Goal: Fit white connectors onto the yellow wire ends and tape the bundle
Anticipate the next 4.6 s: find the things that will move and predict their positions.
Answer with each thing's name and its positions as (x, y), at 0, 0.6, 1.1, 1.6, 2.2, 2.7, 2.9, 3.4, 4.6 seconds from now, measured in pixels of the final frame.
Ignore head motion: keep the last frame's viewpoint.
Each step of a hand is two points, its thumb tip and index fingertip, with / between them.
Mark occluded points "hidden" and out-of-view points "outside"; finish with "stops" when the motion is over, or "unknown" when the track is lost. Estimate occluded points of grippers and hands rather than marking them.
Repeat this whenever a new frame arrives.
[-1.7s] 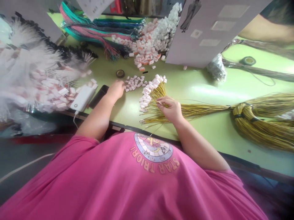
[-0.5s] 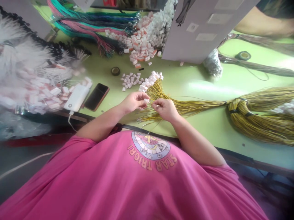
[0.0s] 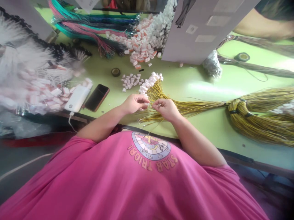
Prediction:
left hand: (150, 107)/(148, 103) (150, 105)/(149, 102) (146, 100)/(147, 98) (125, 92)/(125, 92) (150, 103)/(150, 100) (150, 102)/(149, 98) (152, 106)/(151, 102) (155, 107)/(154, 104) (131, 97)/(132, 93)
right hand: (152, 106)/(152, 109) (153, 105)/(152, 108) (154, 102)/(152, 103) (159, 101)/(157, 101) (156, 103)/(156, 106) (156, 106)/(153, 107) (155, 106)/(153, 106) (154, 107)/(152, 108) (157, 104)/(156, 101)

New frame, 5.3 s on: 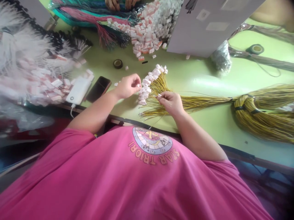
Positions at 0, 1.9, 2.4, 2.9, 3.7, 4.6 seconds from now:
small white connector: hidden hidden (150, 70) (150, 94) (152, 97) hidden
left hand: (141, 89)/(141, 86) (157, 56)/(159, 56) (150, 70)/(151, 67) (150, 95)/(150, 92) (152, 98)/(153, 95) (131, 78)/(132, 77)
right hand: (157, 98)/(158, 101) (160, 98)/(157, 98) (159, 97)/(157, 97) (157, 98)/(155, 99) (155, 100)/(156, 104) (159, 96)/(157, 94)

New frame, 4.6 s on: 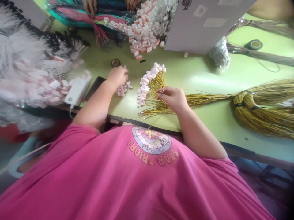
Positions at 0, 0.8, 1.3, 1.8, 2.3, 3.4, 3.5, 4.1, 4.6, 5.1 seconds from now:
small white connector: (125, 67) (125, 67) (125, 67) (125, 67) (125, 67) (126, 66) (128, 67) (146, 96) (148, 96) (150, 99)
left hand: (129, 77)/(130, 76) (147, 94)/(148, 91) (149, 98)/(149, 95) (149, 97)/(149, 94) (150, 98)/(150, 96) (127, 69)/(126, 69) (130, 72)/(130, 70) (147, 96)/(147, 94) (149, 97)/(149, 94) (150, 99)/(151, 97)
right hand: (157, 95)/(155, 93) (154, 105)/(151, 101) (154, 99)/(153, 101) (156, 99)/(154, 102) (156, 100)/(154, 102) (157, 103)/(154, 101) (156, 103)/(153, 101) (154, 99)/(152, 101) (153, 100)/(154, 104) (152, 99)/(151, 102)

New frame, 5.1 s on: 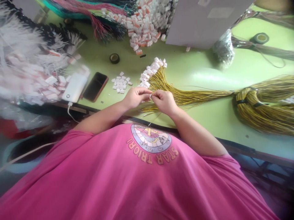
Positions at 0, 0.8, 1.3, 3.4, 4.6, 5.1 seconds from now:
left hand: (150, 95)/(151, 94) (124, 73)/(125, 69) (137, 80)/(137, 78) (128, 73)/(129, 69) (149, 94)/(149, 92) (150, 96)/(149, 95)
right hand: (153, 96)/(151, 99) (145, 102)/(146, 104) (149, 102)/(146, 104) (158, 89)/(155, 89) (155, 96)/(155, 100) (152, 97)/(151, 100)

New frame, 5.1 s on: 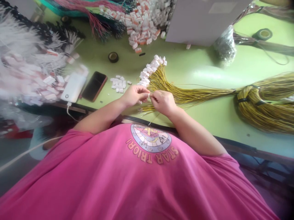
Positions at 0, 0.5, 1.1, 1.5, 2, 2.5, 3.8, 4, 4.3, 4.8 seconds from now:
small white connector: hidden hidden hidden (145, 98) (143, 97) (146, 96) (142, 105) stops
small white connector: hidden hidden hidden hidden hidden hidden hidden (141, 96) (146, 97) (149, 98)
left hand: (150, 95)/(149, 94) (124, 77)/(126, 74) (137, 86)/(140, 84) (147, 98)/(144, 96) (145, 99)/(144, 96) (149, 98)/(147, 94) (124, 92)/(124, 92) (140, 96)/(138, 94) (149, 102)/(146, 96) (153, 101)/(148, 98)
right hand: (152, 96)/(151, 99) (151, 110)/(148, 110) (155, 116)/(153, 116) (154, 120)/(154, 121) (155, 101)/(154, 102) (153, 98)/(157, 102) (154, 100)/(154, 101) (154, 99)/(156, 102) (153, 98)/(157, 100) (154, 99)/(158, 102)

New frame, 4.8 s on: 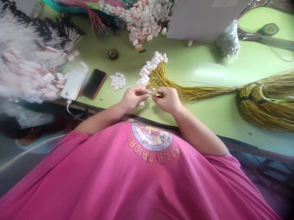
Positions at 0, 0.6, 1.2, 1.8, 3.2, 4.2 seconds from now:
left hand: (152, 99)/(148, 96) (151, 100)/(148, 100) (119, 88)/(118, 89) (149, 96)/(147, 94) (154, 97)/(151, 95) (153, 97)/(149, 94)
right hand: (154, 97)/(158, 100) (151, 98)/(156, 102) (153, 100)/(150, 101) (155, 95)/(158, 99) (154, 95)/(157, 99) (152, 95)/(155, 99)

